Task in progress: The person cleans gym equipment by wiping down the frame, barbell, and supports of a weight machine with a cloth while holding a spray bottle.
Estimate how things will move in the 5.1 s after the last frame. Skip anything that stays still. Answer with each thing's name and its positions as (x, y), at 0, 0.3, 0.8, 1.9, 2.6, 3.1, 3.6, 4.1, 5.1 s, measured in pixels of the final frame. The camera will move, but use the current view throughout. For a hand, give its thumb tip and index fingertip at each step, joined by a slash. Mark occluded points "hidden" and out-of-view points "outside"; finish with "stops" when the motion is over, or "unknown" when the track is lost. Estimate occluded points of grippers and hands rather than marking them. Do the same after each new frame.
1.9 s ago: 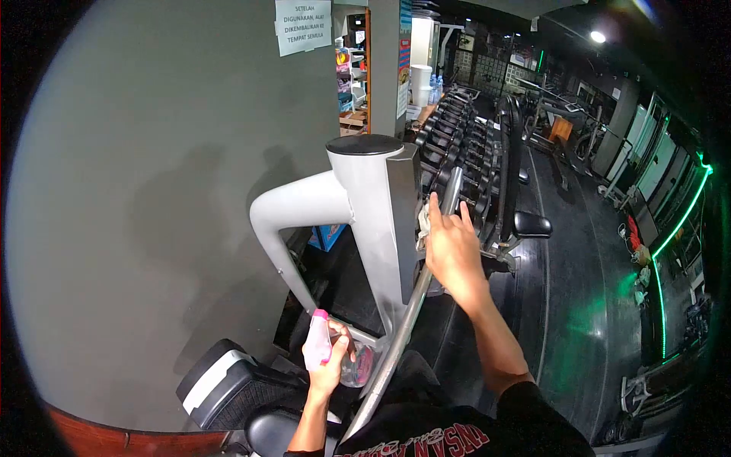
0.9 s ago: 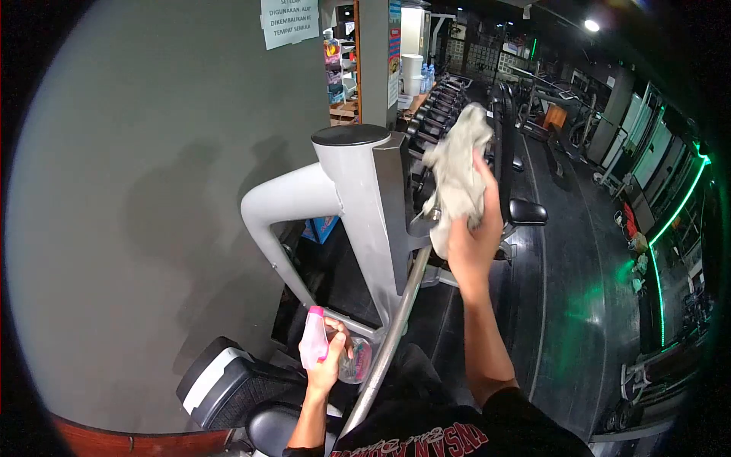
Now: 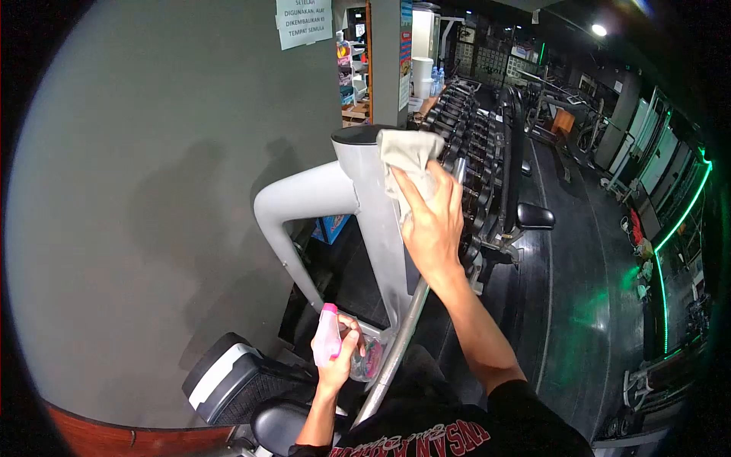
off-white cleaning cloth: (409, 166) (417, 234) (419, 198) (479, 148) (453, 160) (430, 217) (434, 212) (431, 214) (426, 247)
right hand: (417, 205)/(397, 170) (427, 267)/(412, 227) (421, 240)/(409, 200) (480, 169)/(489, 119) (468, 157)/(459, 127) (438, 234)/(441, 200) (448, 221)/(442, 199) (439, 224)/(436, 187) (432, 251)/(443, 218)

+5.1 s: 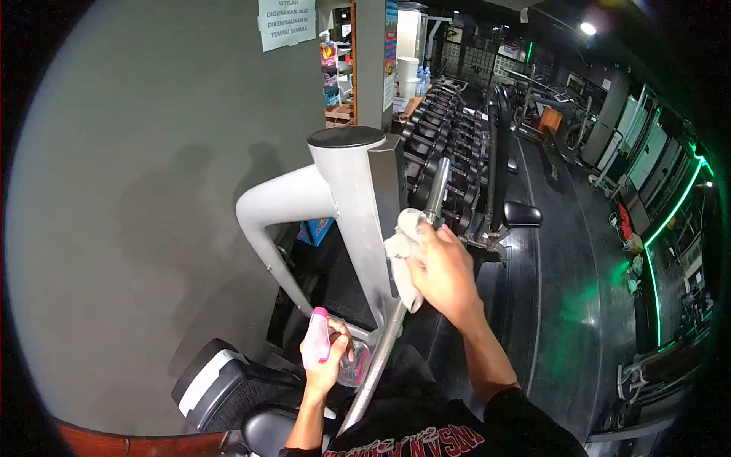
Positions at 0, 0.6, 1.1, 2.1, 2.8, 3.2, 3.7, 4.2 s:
off-white cleaning cloth: (405, 251) (366, 234) (326, 185) (302, 187) (361, 307) (318, 142) (366, 316) (365, 211)
clear spray bottle with pink nozzle: (336, 351) (311, 351) (302, 349) (294, 353) (276, 356) (295, 347) (295, 358) (314, 356)
left hand: (345, 331)/(341, 326) (320, 331)/(315, 327) (312, 333)/(306, 324) (304, 334)/(297, 326) (279, 337)/(272, 329) (306, 334)/(298, 324) (303, 339)/(297, 331) (325, 339)/(320, 333)
right hand: (412, 254)/(423, 221) (386, 259)/(374, 245) (363, 218)/(328, 189) (327, 208)/(307, 192) (351, 305)/(337, 303) (321, 189)/(305, 175) (377, 306)/(355, 307) (376, 248)/(363, 231)

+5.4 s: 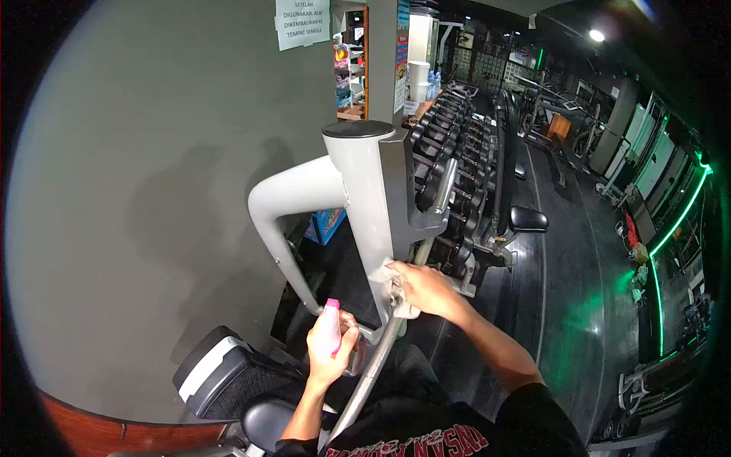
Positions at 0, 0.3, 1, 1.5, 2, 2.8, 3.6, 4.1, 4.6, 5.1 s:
off-white cleaning cloth: (393, 286) (436, 180) (427, 187) (443, 272) (410, 258) (415, 264) (378, 267) (335, 233) (363, 298) (352, 271)
clear spray bottle with pink nozzle: (340, 339) (345, 349) (344, 347) (331, 348) (334, 343) (350, 338) (316, 331) (292, 334) (264, 330) (269, 330)
left hand: (355, 325)/(350, 318) (363, 338)/(359, 332) (365, 337)/(361, 329) (350, 338)/(345, 327) (349, 332)/(343, 322) (364, 322)/(360, 314) (328, 313)/(324, 304) (302, 313)/(297, 304) (275, 318)/(269, 313) (284, 318)/(276, 308)
right hand: (403, 282)/(391, 263) (441, 206)/(447, 165) (441, 212)/(432, 182) (447, 270)/(448, 249) (413, 267)/(423, 244) (422, 279)/(426, 256) (379, 284)/(378, 274) (347, 244)/(342, 233) (371, 299)/(368, 293) (365, 272)/(363, 270)

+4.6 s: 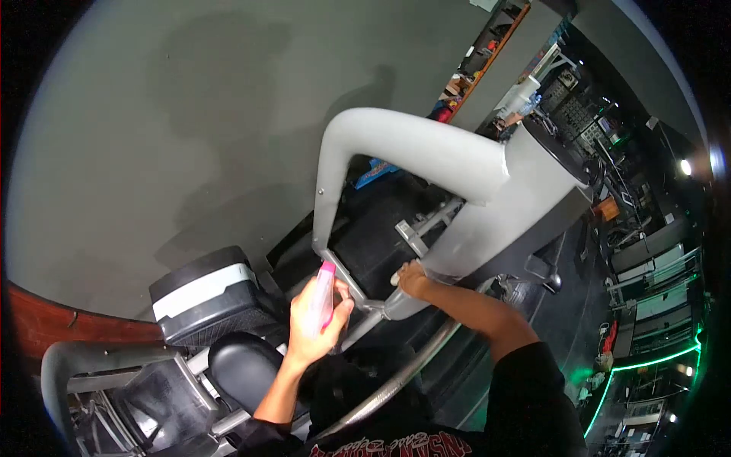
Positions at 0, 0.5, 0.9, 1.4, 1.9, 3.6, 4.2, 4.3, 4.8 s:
off-white cleaning cloth: (396, 278) (419, 258) (433, 280) (486, 233) (487, 313) (446, 277) (451, 314) (453, 319) (463, 307)
clear spray bottle with pink nozzle: (327, 308) (336, 312) (376, 314) (445, 376) (432, 454) (417, 432) (405, 435) (403, 435) (413, 429)
left hand: (349, 299)/(343, 289) (362, 305)/(358, 289) (403, 311)/(401, 295) (469, 365)/(469, 346) (445, 442)/(442, 432) (435, 427)/(435, 423) (422, 434)/(421, 429) (421, 433)/(420, 428) (428, 426)/(429, 420)
right hand: (405, 283)/(403, 274) (434, 267)/(431, 263) (437, 305)/(430, 298) (486, 258)/(485, 244) (499, 329)/(496, 311) (442, 280)/(441, 271) (453, 313)/(454, 308) (457, 316)/(456, 309) (455, 312)/(467, 301)

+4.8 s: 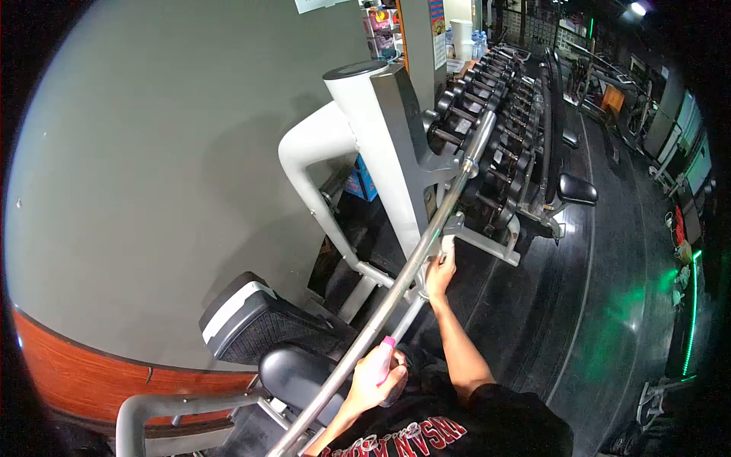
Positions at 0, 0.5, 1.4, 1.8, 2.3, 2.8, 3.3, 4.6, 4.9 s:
off-white cleaning cloth: (447, 247) (481, 229) (465, 282) (412, 276) (385, 225) (380, 273) (387, 232) (403, 291) (402, 245)
clear spray bottle with pink nozzle: (384, 369) (387, 364) (381, 372) (403, 368) (424, 381) (390, 375) (362, 370) hidden (409, 365)
left hand: (403, 365)/(401, 357) (407, 361)/(404, 354) (400, 366)/(395, 357) (423, 367)/(419, 357) (440, 378)/(437, 367) (409, 364)/(403, 354) (382, 356)/(373, 348) unknown
right hand: (440, 254)/(447, 239) (472, 248)/(484, 228) (481, 279)/(468, 266) (420, 293)/(413, 280) (392, 249)/(390, 237) (389, 273)/(383, 271) (390, 253)/(391, 244) (408, 290)/(401, 285) (410, 265)/(408, 260)

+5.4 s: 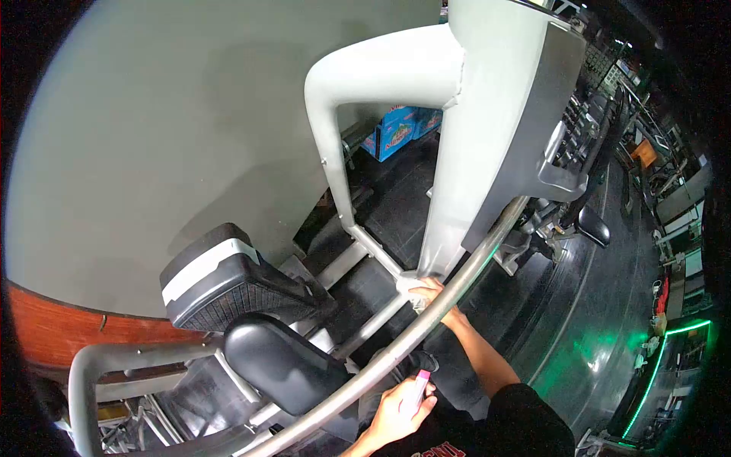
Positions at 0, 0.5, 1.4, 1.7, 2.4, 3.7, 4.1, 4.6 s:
off-white cleaning cloth: (413, 288) (427, 266) (455, 277) (471, 262) (467, 257) (449, 277) (488, 270) (485, 262)
clear spray bottle with pink nozzle: (413, 396) (425, 393) (441, 415) (411, 411) (390, 406) (393, 401) (379, 410) (390, 402)
left hand: (433, 397)/(429, 385) (445, 394)/(443, 383) (456, 409)/(448, 402) (414, 396)/(405, 386) (392, 384)/(386, 375) (412, 378)/(404, 365) (401, 386)/(385, 364) (415, 383)/(407, 371)
right hand: (422, 296)/(413, 289) (432, 280)/(431, 273) (448, 286)/(455, 274) (454, 276)/(470, 267) (459, 267)/(472, 255) (447, 276)/(455, 265) (474, 270)/(488, 262) (481, 271)/(496, 252)

